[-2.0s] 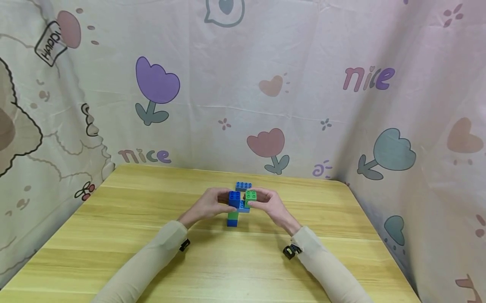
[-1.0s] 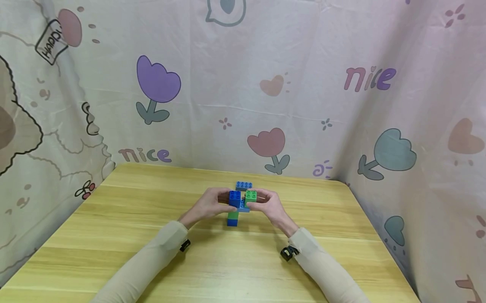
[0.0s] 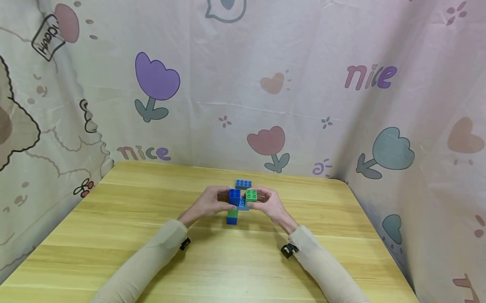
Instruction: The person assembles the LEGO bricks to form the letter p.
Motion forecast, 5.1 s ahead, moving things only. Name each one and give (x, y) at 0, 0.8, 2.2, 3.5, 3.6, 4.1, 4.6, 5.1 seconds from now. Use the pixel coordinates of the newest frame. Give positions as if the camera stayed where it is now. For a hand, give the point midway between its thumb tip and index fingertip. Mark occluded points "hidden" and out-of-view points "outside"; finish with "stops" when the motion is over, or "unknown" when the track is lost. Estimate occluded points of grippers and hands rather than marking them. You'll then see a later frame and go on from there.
light blue 2x4 LEGO brick: (243, 183) (243, 183) (243, 183) (236, 187) (234, 186) (229, 185) (224, 185) (228, 181)
left hand: (232, 205) (232, 204) (229, 185) (225, 191) (225, 190) (221, 187) (219, 187) (222, 183)

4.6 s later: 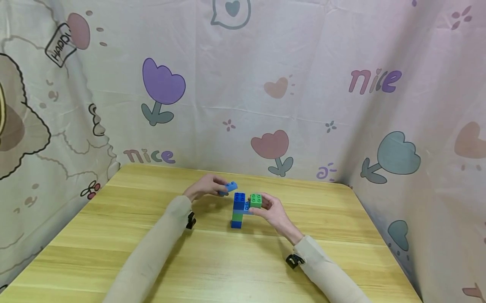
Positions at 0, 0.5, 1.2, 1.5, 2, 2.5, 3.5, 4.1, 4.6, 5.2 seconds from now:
light blue 2x4 LEGO brick: (228, 188) (232, 184) (242, 187) (246, 190) (247, 193) (247, 193) (246, 194) (245, 194) (246, 190) (248, 182)
left hand: (223, 190) (226, 186) (236, 188) (240, 192) (243, 197) (242, 197) (243, 198) (242, 198) (241, 194) (236, 186)
right hand: (246, 205) (247, 203) (246, 202) (246, 201) (246, 200) (246, 200) (248, 196) (247, 195) (248, 194) (251, 192)

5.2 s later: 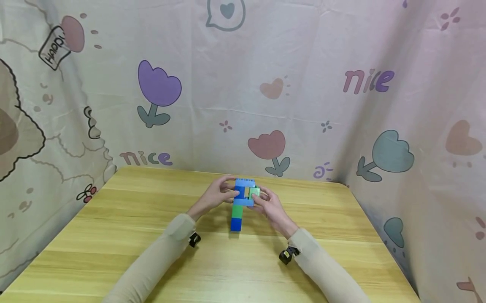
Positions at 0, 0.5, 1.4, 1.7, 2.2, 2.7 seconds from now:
left hand: (234, 186) (231, 191) (234, 198) stops

